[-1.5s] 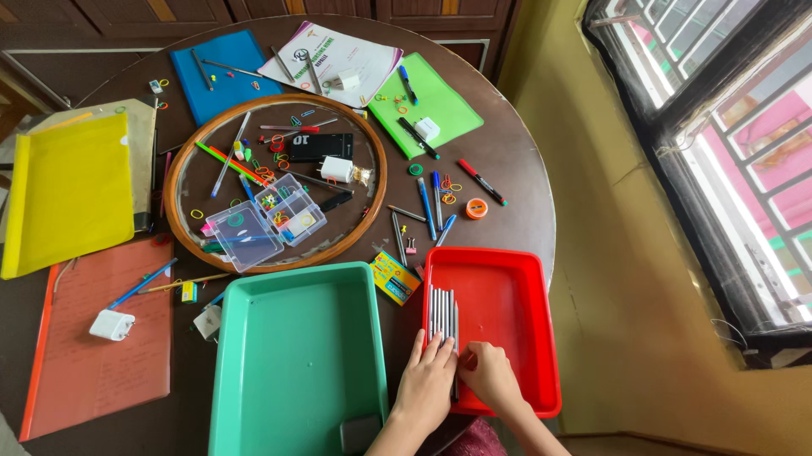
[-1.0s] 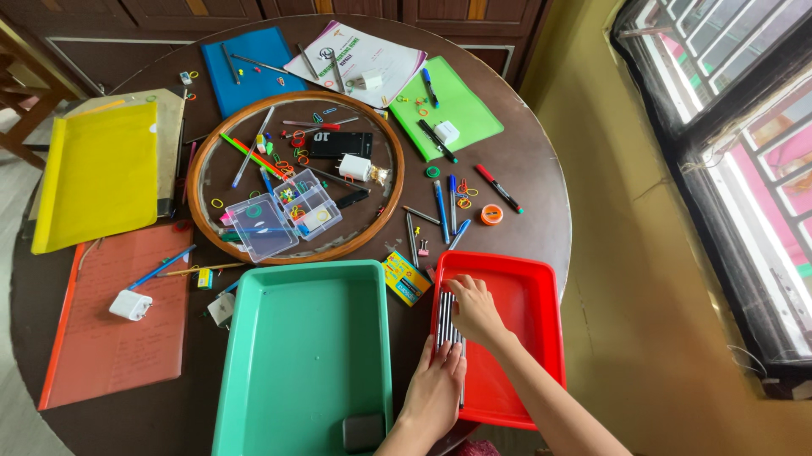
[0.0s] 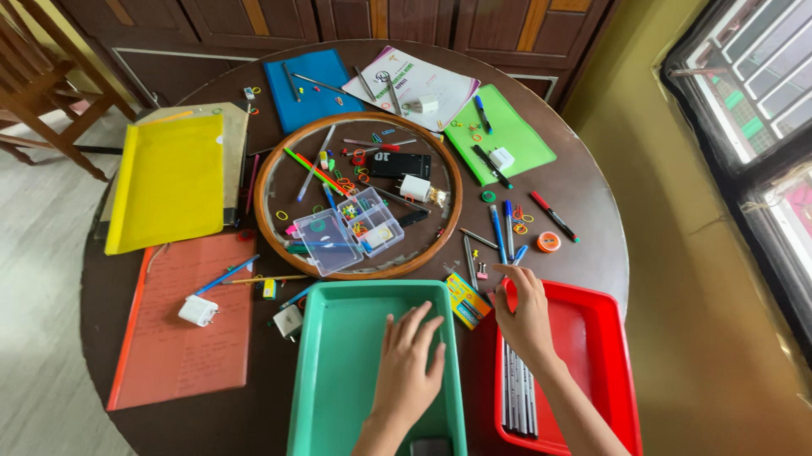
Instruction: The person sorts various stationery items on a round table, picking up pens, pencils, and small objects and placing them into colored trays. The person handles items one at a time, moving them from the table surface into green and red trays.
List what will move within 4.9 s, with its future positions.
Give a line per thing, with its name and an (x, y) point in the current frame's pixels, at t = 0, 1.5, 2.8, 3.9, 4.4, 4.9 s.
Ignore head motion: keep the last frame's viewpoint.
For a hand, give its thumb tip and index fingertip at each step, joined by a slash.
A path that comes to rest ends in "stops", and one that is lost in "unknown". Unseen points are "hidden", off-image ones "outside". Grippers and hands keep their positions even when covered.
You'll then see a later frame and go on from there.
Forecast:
pair of blue and green pens: (317, 247) (317, 247) (318, 248) (227, 260) (358, 359) (369, 408)
left hand: (440, 345)/(437, 319) (231, 348)/(224, 334) (293, 254)/(288, 241) (195, 247)/(208, 239) (296, 338)/(302, 305) (352, 433)/(348, 403)
right hand: (501, 291)/(497, 267) (389, 321)/(386, 306) (306, 291)/(309, 277) (251, 285)/(263, 260) (336, 364)/(339, 359) (366, 419)/(376, 415)

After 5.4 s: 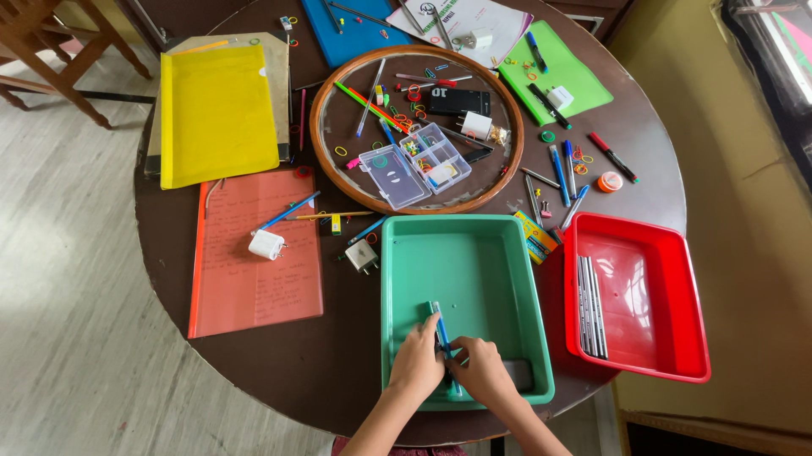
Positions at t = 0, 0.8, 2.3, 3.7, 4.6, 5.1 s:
long clear pen with blue tip: (370, 98) (370, 98) (340, 91) (424, 354) (389, 293) (385, 295)
left hand: (438, 355)/(433, 314) (437, 356)/(435, 344) (333, 128)/(335, 122) (390, 286)/(398, 272) (393, 321)/(385, 297) (392, 322)/(384, 298)
right hand: (449, 359)/(451, 348) (448, 363)/(453, 356) (418, 242)/(419, 241) (430, 369)/(419, 359) (410, 339)/(401, 332) (402, 310)/(392, 251)

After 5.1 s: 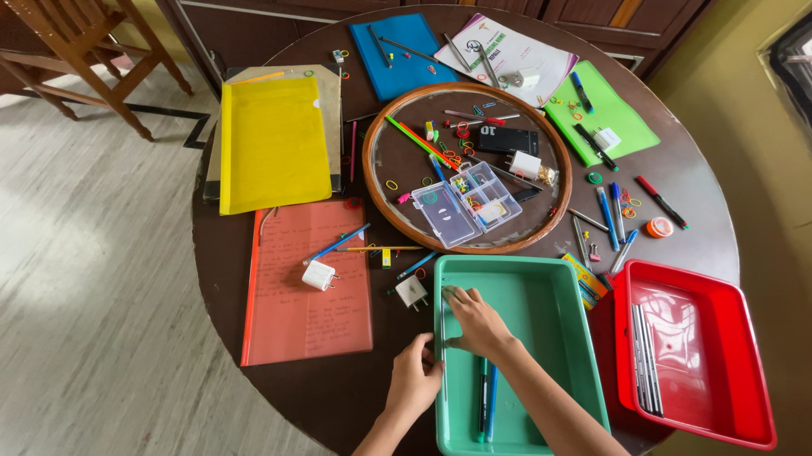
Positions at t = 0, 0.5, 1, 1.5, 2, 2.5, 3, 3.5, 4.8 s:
pair of blue and green pens: (487, 396) (475, 388) (450, 374) stops
blue pen with clear cap: (337, 244) (337, 244) (337, 244) (337, 244) (341, 246) (338, 249) (395, 294) (500, 368) (462, 387)
left hand: (443, 362)/(433, 336) (441, 359)/(432, 333) (437, 345)/(425, 323) (327, 261)/(325, 255) (323, 261)/(319, 258) (321, 257)/(323, 256) (398, 278)/(397, 277) (477, 390)/(460, 377) (435, 340)/(435, 337)
right hand: (450, 349)/(442, 288) (479, 393)/(486, 365) (464, 373)/(467, 352) (393, 290)/(395, 280) (373, 295)/(377, 287) (373, 305)/(377, 298) (435, 306)/(428, 288) (497, 373)/(515, 314) (472, 352)/(469, 330)

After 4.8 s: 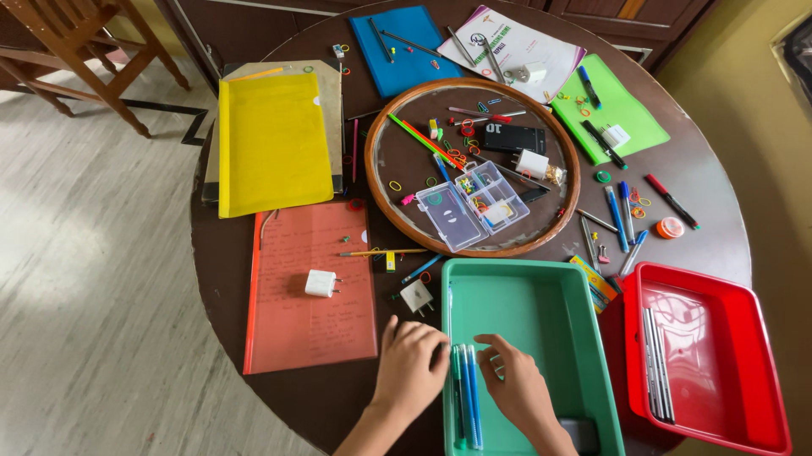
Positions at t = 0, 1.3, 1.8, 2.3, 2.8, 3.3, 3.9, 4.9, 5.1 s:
pair of blue and green pens: (462, 396) (462, 396) (470, 384) (500, 402) stops
blue pen with clear cap: (475, 395) (475, 395) (482, 397) (520, 418) stops
yellow pencil: (382, 252) (392, 278) (516, 376) (519, 392) (501, 390) (508, 389) (495, 375) (468, 383) (468, 383)
left hand: (444, 349)/(443, 345) (377, 303)/(378, 292) (489, 405)/(498, 390) (476, 421)/(475, 428) (472, 421)/(474, 418) (474, 425)/(464, 412) (490, 431)/(477, 430) (408, 275)/(407, 280) (413, 273)/(410, 272)
right hand: (481, 361)/(477, 338) (451, 337)/(449, 326) (517, 373)/(511, 366) (517, 397)/(517, 368) (497, 394)/(501, 368) (504, 398)/(511, 379) (491, 383)/(494, 363) (494, 340)/(491, 327) (479, 328)/(478, 317)

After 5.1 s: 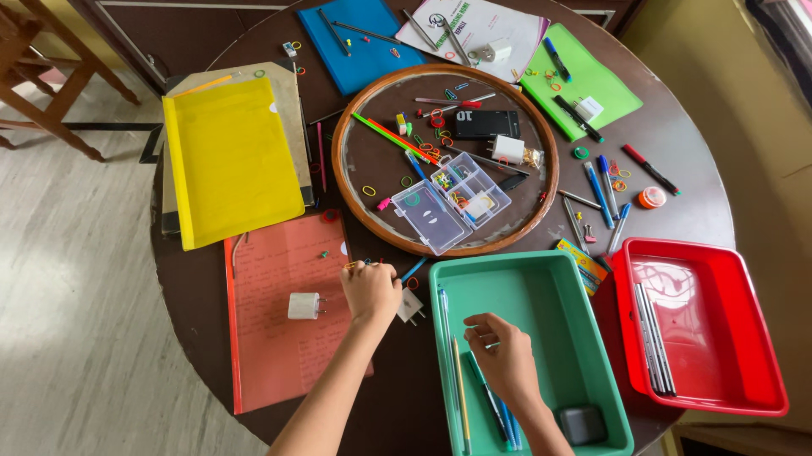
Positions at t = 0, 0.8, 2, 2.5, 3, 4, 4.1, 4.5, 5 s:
pair of blue and green pens: (494, 402) (494, 402) (494, 402) (494, 402) (494, 402) (494, 402) (494, 402) (508, 413) (487, 409)
blue pencil: (411, 272) (406, 289) (486, 400) (547, 349) (495, 305) (460, 370) stops
left hand: (395, 280)/(392, 281) (380, 300)/(374, 298) (459, 446)/(462, 444) (474, 448)/(461, 428) (495, 451)/(461, 433) (474, 437)/(462, 397) (472, 440)/(458, 416) (475, 430)/(465, 407) (478, 432)/(474, 401)
right hand: (470, 333)/(467, 322) (458, 329)/(456, 319) (490, 382)/(478, 376) (546, 348)/(557, 315) (491, 312)/(525, 253) (479, 347)/(468, 317) (492, 346)/(482, 322) (511, 409)/(513, 364) (502, 431)/(493, 389)

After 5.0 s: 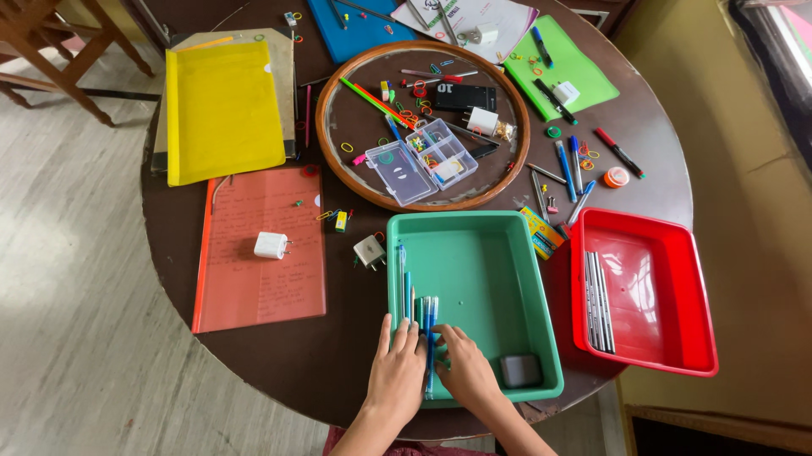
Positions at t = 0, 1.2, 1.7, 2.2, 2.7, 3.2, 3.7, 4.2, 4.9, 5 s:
short dark striped pencil: (547, 174) (547, 174) (547, 174) (547, 174) (540, 176) (604, 178) (606, 315) (601, 308) hidden hidden
left hand: (415, 366)/(416, 340) (370, 234)/(365, 227) (481, 228)/(477, 219) (519, 236)/(517, 231) (492, 270)/(491, 266) (480, 285)/(480, 282) (485, 292)/(484, 288) (462, 294)/(464, 290) (447, 231)/(446, 226) (451, 227)/(449, 222)
right hand: (437, 366)/(433, 328) (457, 267)/(456, 257) (557, 229)/(556, 221) (603, 197)/(600, 191) (542, 181)/(543, 174) (594, 179)/(597, 175) (604, 309)/(605, 305) (605, 315)/(608, 307) (584, 252)/(585, 244) (601, 241)/(603, 234)

